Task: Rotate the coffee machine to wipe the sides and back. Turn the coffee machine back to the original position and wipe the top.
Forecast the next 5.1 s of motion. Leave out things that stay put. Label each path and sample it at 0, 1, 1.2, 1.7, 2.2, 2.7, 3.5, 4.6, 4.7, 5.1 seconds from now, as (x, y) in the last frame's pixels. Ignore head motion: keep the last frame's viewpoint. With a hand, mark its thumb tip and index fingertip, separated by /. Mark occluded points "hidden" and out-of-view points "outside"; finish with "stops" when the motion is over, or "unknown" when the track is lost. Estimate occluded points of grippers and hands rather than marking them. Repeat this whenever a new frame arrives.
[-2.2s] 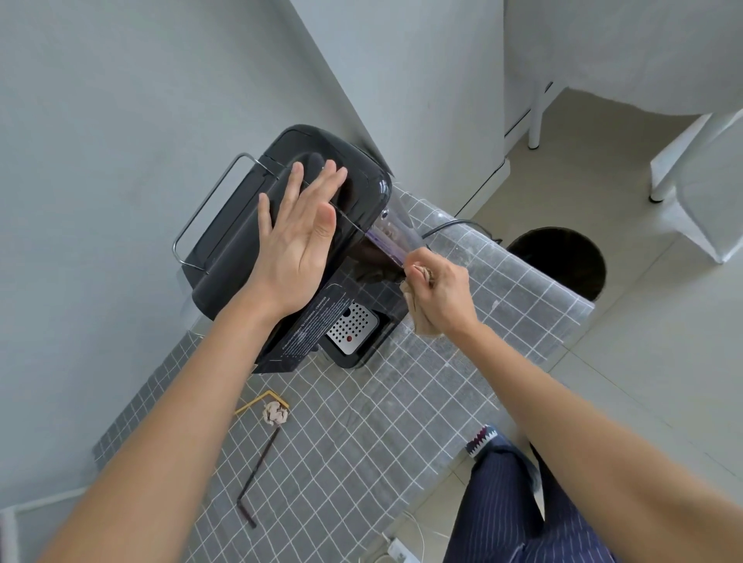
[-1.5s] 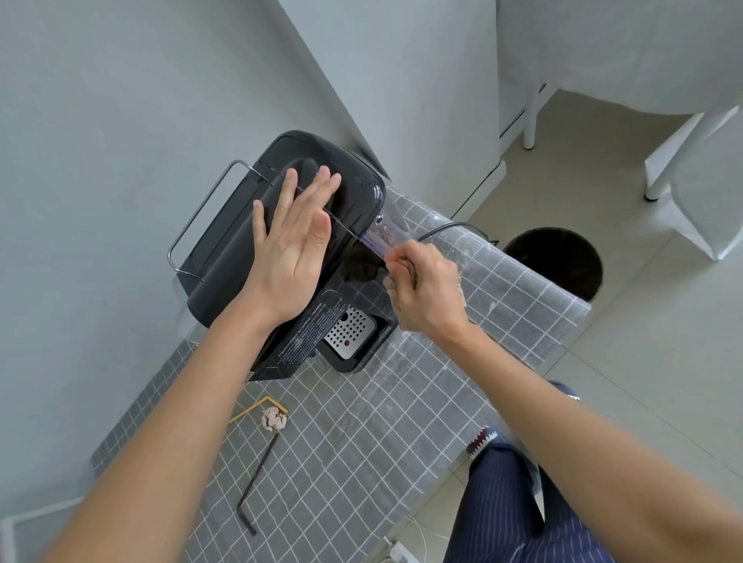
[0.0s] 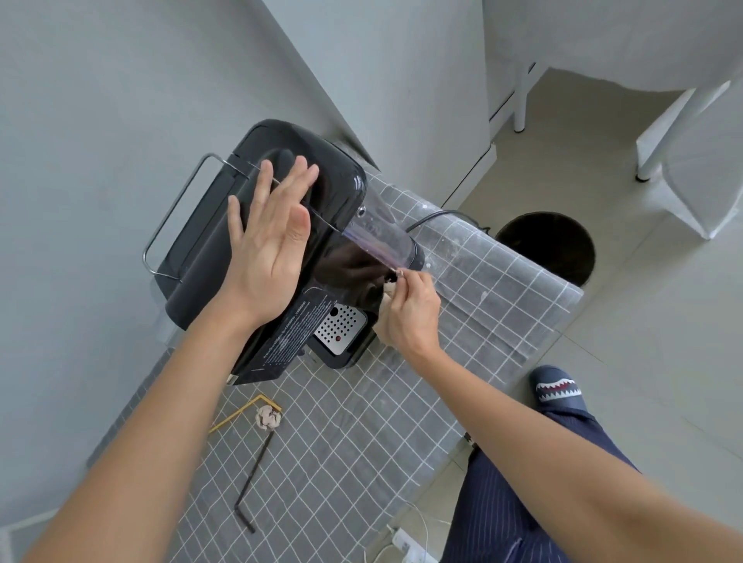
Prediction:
black coffee machine: (293, 250) (284, 251) (283, 253) (277, 278) (245, 315) (255, 278) (246, 241) (272, 244) stops
beige cloth: (384, 311) (404, 274) (391, 293) (399, 366) (414, 361) (414, 361) (414, 361) (405, 363) (410, 359) (277, 248)
left hand: (299, 202)/(316, 165) (296, 202)/(313, 163) (298, 201)/(310, 162) (286, 206)/(294, 158) (122, 205)/(143, 199) (173, 191)/(197, 203) (144, 268)/(151, 265) (266, 337)/(219, 313) (270, 338)/(222, 312) (272, 337)/(230, 312)
right hand: (403, 276)/(390, 278) (419, 228)/(398, 229) (419, 241)/(418, 243) (393, 327)/(393, 315) (290, 283)/(288, 300) (276, 257)/(267, 284) (233, 127)/(243, 140) (418, 408)/(392, 372) (442, 412)/(408, 380) (266, 280)/(217, 238)

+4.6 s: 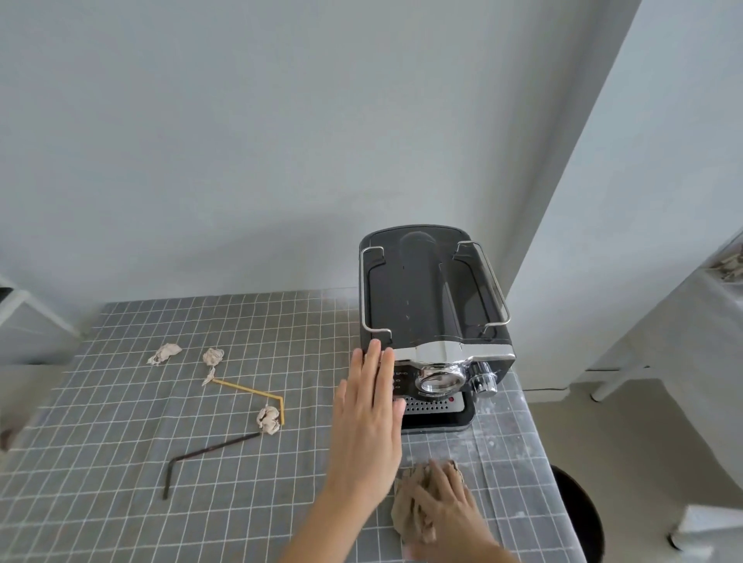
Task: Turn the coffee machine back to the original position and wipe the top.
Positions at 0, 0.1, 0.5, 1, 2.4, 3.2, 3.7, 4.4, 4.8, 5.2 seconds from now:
beige cloth: (420, 501) (422, 502) (497, 372) (393, 241) (437, 285) (415, 285) (465, 310) (490, 357) (454, 316) (454, 306)
left hand: (397, 395)/(386, 350) (397, 398)/(386, 350) (400, 399)/(386, 354) (401, 404)/(388, 357) (403, 409)/(384, 358) (393, 419)/(385, 356) (385, 424)/(386, 351) (393, 413)/(386, 344) (396, 411)/(385, 348) (399, 408)/(386, 346)
right hand: (405, 552)/(400, 496) outside/(405, 517) (483, 386)/(484, 339) (394, 246)/(392, 251) (445, 312)/(455, 301) (428, 295)/(424, 289) (482, 316)/(465, 304) (516, 345)/(494, 346) (412, 323)/(400, 317) (409, 314)/(407, 307)

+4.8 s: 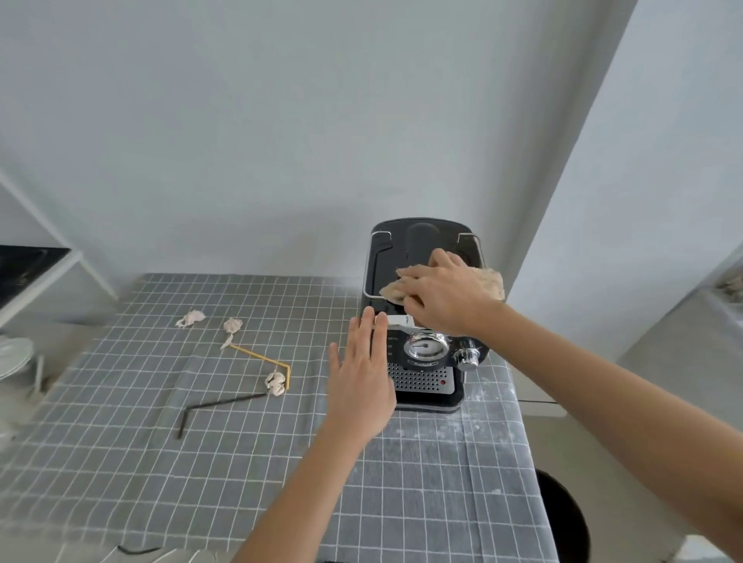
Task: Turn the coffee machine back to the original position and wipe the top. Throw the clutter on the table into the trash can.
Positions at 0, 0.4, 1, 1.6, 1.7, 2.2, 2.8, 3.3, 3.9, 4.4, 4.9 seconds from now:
beige cloth: (441, 287) (443, 281) (451, 289) (528, 345) (526, 358) (516, 334) (522, 332) (503, 455) (459, 448) stops
crumpled tissue ball: (275, 383) (275, 383) (275, 383) (275, 383) (275, 383) (275, 383) (275, 383) (275, 383) (275, 383) (283, 383) (283, 347)
left hand: (385, 367)/(379, 309) (387, 365)/(380, 308) (385, 369)/(381, 307) (377, 337)/(371, 299) (370, 305)/(359, 285) (379, 285)/(368, 276) (381, 285)/(374, 275) (380, 362)/(370, 341) (245, 427)/(244, 418) (226, 333)/(227, 315) (217, 325)/(226, 312)
right hand: (404, 290)/(396, 288) (403, 285)/(403, 281) (416, 292)/(413, 295) (538, 301)/(534, 298) (516, 290)/(507, 315) (503, 290)/(504, 304) (511, 286)/(511, 300) (492, 393)/(492, 412) (334, 430)/(328, 423) (287, 404)/(268, 386) (271, 354)/(265, 355)

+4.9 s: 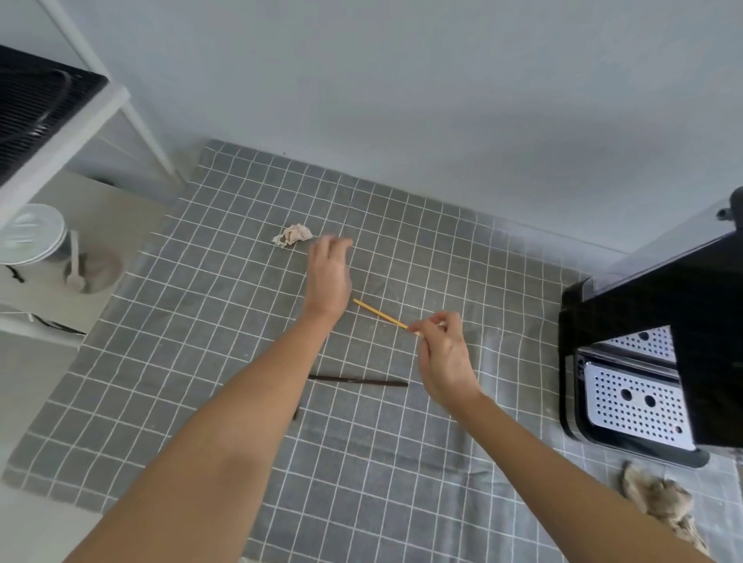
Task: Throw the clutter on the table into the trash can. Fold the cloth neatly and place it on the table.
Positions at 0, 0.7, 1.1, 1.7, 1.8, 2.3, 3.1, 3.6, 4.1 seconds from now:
beige cloth: (664, 505) (664, 505) (664, 505) (664, 505) (664, 505) (664, 505) (664, 505) (664, 505) (667, 538)
yellow bent straw: (385, 317) (395, 312) (423, 330) (480, 400) (513, 425) outside outside outside hidden
dark brown bent straw: (348, 380) (348, 380) (364, 381) (386, 377) (419, 387) outside hidden hidden hidden
crumpled tissue ball: (439, 326) (447, 351) (452, 366) (514, 448) (544, 478) outside outside hidden hidden
crumpled tissue with twisted tail: hidden hidden (333, 376) (354, 388) (386, 406) (550, 483) outside hidden hidden
oblong crumpled tissue: (293, 236) (300, 249) hidden hidden hidden hidden hidden hidden hidden
left hand: (335, 262)/(348, 243) (298, 257)/(306, 246) (343, 394)/(339, 380) (351, 389)/(351, 385) (393, 408)/(388, 411) outside outside outside (695, 562)/(674, 517)
right hand: (425, 335)/(412, 330) (422, 333)/(424, 334) (440, 360)/(440, 366) (500, 442)/(498, 449) (527, 469)/(527, 478) outside outside outside outside

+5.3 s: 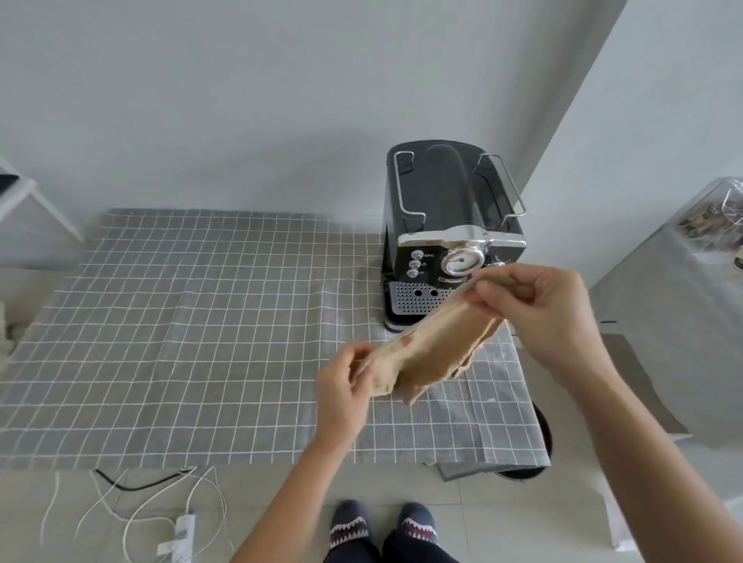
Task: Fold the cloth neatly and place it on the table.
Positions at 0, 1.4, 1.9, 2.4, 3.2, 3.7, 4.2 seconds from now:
beige cloth: (432, 342) (398, 400) (386, 397) (388, 396) (349, 397) (390, 397) (487, 402)
left hand: (374, 357)/(376, 350) (338, 383)/(339, 384) (457, 379)/(461, 351) (417, 359)/(425, 358) (385, 366)/(383, 355) (421, 355)/(415, 354) (516, 368)/(510, 359)
right hand: (475, 290)/(470, 278) (474, 378)/(471, 387) (467, 431)/(481, 433) (447, 413)/(449, 413) (391, 422)/(392, 425) (432, 420)/(433, 426) (536, 425)/(537, 431)

